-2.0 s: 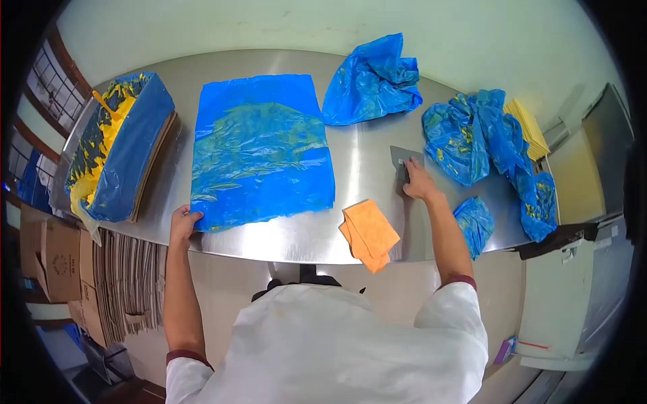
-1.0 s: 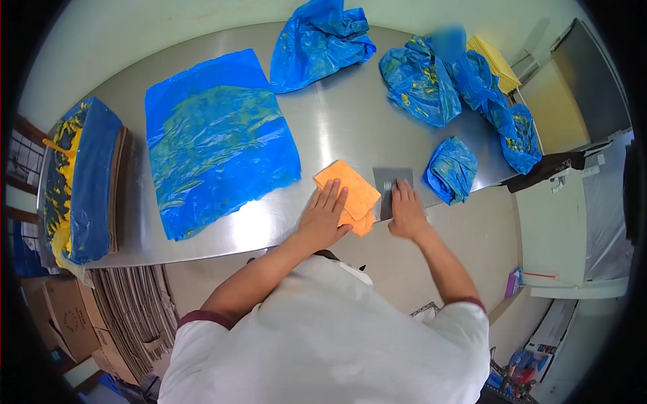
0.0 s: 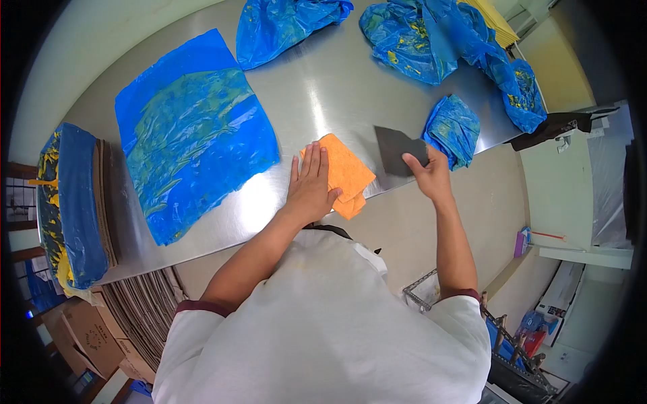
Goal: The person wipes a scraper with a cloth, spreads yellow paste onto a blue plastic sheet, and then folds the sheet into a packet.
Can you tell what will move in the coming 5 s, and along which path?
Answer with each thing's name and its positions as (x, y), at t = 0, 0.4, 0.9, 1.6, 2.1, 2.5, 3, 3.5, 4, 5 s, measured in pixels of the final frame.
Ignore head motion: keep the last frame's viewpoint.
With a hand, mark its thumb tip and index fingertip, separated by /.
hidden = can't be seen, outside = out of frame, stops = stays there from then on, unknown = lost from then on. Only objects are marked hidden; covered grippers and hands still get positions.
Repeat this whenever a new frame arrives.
grey plastic scraper: (398, 150) (361, 206) (362, 198) (145, 218) (146, 197) (151, 184) (171, 157) (178, 204) (163, 191) (191, 190)
flat blue plastic sheet: (194, 135) (194, 135) (194, 135) (189, 121) (192, 124) (195, 123) (198, 123) (200, 115) (199, 117) (211, 114)
left hand: (338, 189)/(321, 149) (328, 184)/(324, 149) (331, 187)/(324, 151) (192, 244)/(164, 231) (192, 242)/(165, 229) (189, 244)/(168, 227) (197, 238)/(182, 219) (212, 242)/(183, 222) (209, 244)/(182, 222) (216, 233)/(191, 211)
right hand: (405, 160)/(403, 147) (382, 223)/(363, 216) (379, 205)/(369, 196) (147, 212)/(128, 208) (146, 199)/(132, 184) (147, 188)/(133, 169) (168, 160)/(155, 138) (177, 210)/(163, 189) (159, 198)/(150, 178) (190, 192)/(175, 177)

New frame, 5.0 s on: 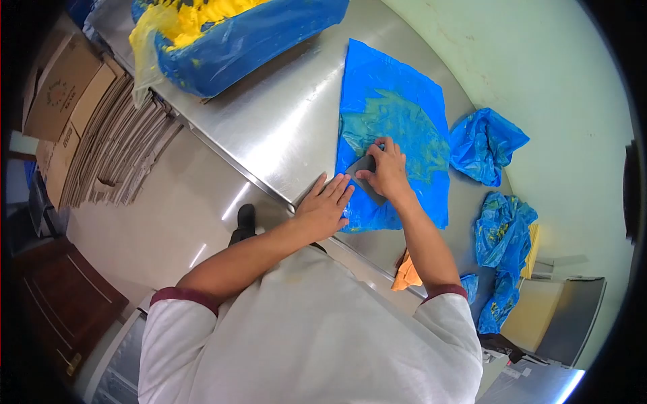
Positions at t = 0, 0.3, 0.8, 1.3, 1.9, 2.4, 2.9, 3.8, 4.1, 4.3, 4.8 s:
grey plastic scraper: (366, 177) (380, 146) (362, 149) (378, 145) (352, 130) (356, 143) (360, 144) (365, 160) (363, 142) (385, 170) (378, 152)
flat blue plastic sheet: (393, 137) (398, 143) (397, 141) (401, 148) (396, 153) (396, 155) (396, 156) (404, 161) stops
left hand: (345, 221)/(350, 187) (350, 222)/(352, 189) (345, 191)/(344, 160) (348, 202)/(349, 176) (344, 193)/(350, 172) (344, 199)/(349, 188) (344, 199)/(348, 189) (356, 199)/(363, 187) (356, 203)/(364, 191) (356, 199)/(367, 188) (357, 190)/(362, 181)
right hand: (361, 175)/(368, 154) (376, 145)/(385, 127) (358, 147)/(366, 128) (372, 136)/(384, 118) (349, 123)/(357, 106) (353, 147)/(357, 128) (356, 149)/(363, 133) (362, 163)/(368, 144) (362, 139)/(373, 123) (381, 162)/(392, 145) (380, 152)/(389, 136)

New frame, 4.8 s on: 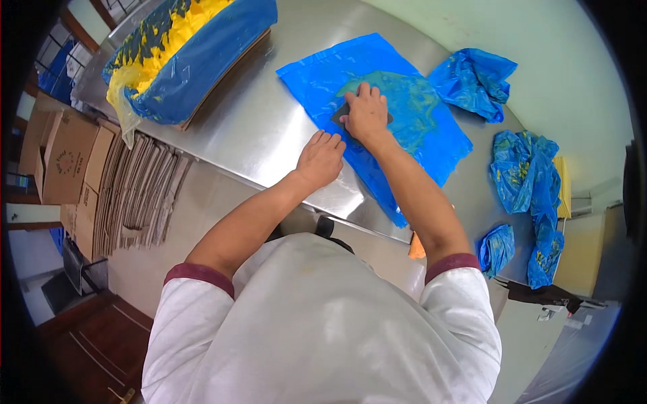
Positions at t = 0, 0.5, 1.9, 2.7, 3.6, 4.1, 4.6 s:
grey plastic scraper: (347, 119) (376, 170) (370, 78) (303, 84) (305, 111) (290, 109) (331, 137)
flat blue plastic sheet: (378, 121) (383, 129) (338, 132) (329, 134) (329, 140) (327, 143) (333, 143)
left hand: (338, 162)/(340, 152) (357, 199)/(361, 178) (282, 100)/(283, 80) (287, 71)/(294, 59) (291, 72)/(289, 59) (282, 95)/(279, 78) (283, 97)/(281, 81)
right hand: (349, 119)/(351, 101) (383, 163)/(381, 147) (379, 77)/(372, 68) (318, 81)/(296, 85) (326, 105)/(305, 114) (305, 110)/(285, 117) (347, 138)/(330, 149)

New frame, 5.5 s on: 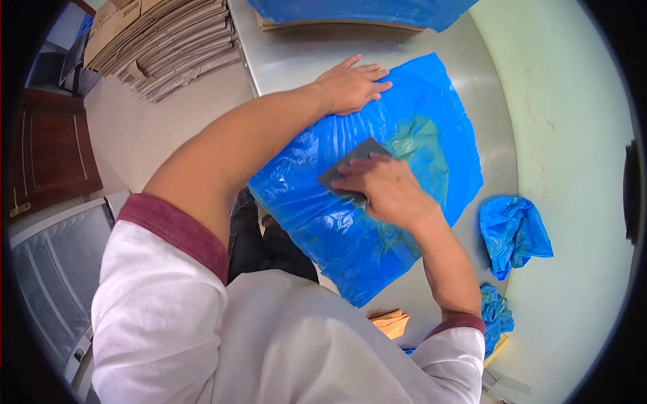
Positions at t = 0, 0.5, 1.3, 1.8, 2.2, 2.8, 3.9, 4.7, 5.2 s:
grey plastic scraper: (353, 170) (361, 156) (426, 102) (419, 152) (410, 154) (433, 136) (488, 247) (406, 248) (399, 262)
flat blue plastic sheet: (372, 180) (390, 174) (389, 167) (386, 161) (385, 162) (388, 161) (435, 161) (416, 196) (419, 230)
left hand: (377, 98)/(387, 85) (377, 112)/(388, 94) (413, 87)/(430, 81) (409, 86)/(424, 80) (408, 87)/(424, 81) (422, 85)/(440, 88) (399, 107)/(400, 76) (365, 167)/(373, 130) (342, 232)/(369, 200)
right hand: (358, 192)/(339, 182) (372, 172)/(351, 163) (436, 110)/(414, 95) (427, 167)/(406, 159) (417, 180)/(396, 166) (446, 147)/(428, 133) (493, 258)/(494, 249) (422, 264)/(417, 251) (412, 297)/(413, 271)

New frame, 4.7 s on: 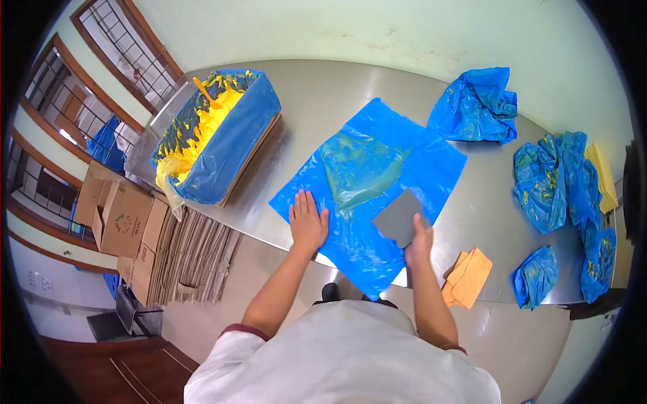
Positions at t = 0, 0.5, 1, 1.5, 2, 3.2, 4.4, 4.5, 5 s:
grey plastic scraper: (399, 218) (406, 230) (387, 262) (393, 252) (353, 164) (333, 204) (343, 199) (345, 211) (425, 245)
flat blue plastic sheet: (369, 190) (371, 205) (374, 217) (378, 215) (375, 219) (381, 217) (381, 217) (381, 218) (389, 215)
left hand: (325, 211)/(308, 193) (341, 252)/(332, 224) (335, 266)/(330, 236) (319, 261)/(322, 244) (352, 153)/(362, 143) (352, 154)/(364, 145) (357, 161)/(356, 143) (357, 160)/(357, 142) (345, 190)/(350, 172)
right hand: (418, 214)/(412, 210) (438, 236)/(422, 224) (396, 268)/(400, 260) (404, 254)/(410, 244) (368, 170)/(353, 164) (345, 212)/(326, 206) (357, 207)/(341, 205) (358, 215)/(342, 216) (433, 250)/(434, 244)

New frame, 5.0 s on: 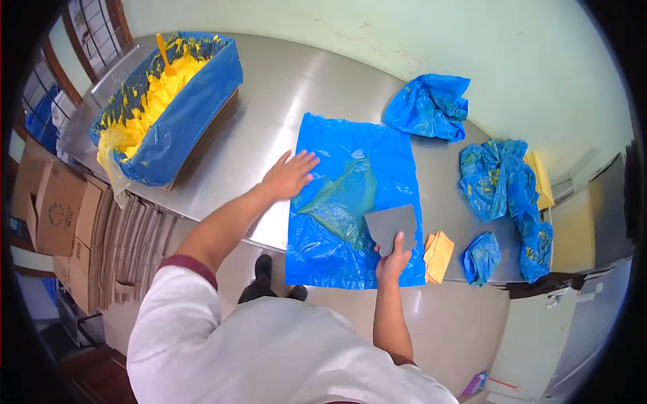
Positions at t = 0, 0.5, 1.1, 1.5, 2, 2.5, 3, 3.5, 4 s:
grey plastic scraper: (391, 228) (399, 203) (317, 228) (299, 193) (314, 220) (340, 197) (316, 178) (318, 208) hidden
flat blue plastic sheet: (354, 200) (361, 197) (338, 202) (339, 200) (335, 200) (332, 173) (336, 172) (325, 179) (327, 185)
left hand: (309, 173)/(314, 155) (311, 256)/(316, 236) (301, 269)/(312, 251) (306, 266)/(316, 250) (293, 241)/(298, 225) (300, 242)/(305, 226) (310, 234)/(310, 221) (308, 248)/(312, 231) (323, 268)/(334, 250)
right hand: (401, 232)/(399, 227) (406, 204)/(412, 195) (320, 236)/(319, 216) (294, 200)/(298, 179) (311, 222)/(319, 202) (336, 204)/(347, 184) (311, 187)/(316, 168) (317, 212)/(323, 194) (353, 231)/(344, 215)

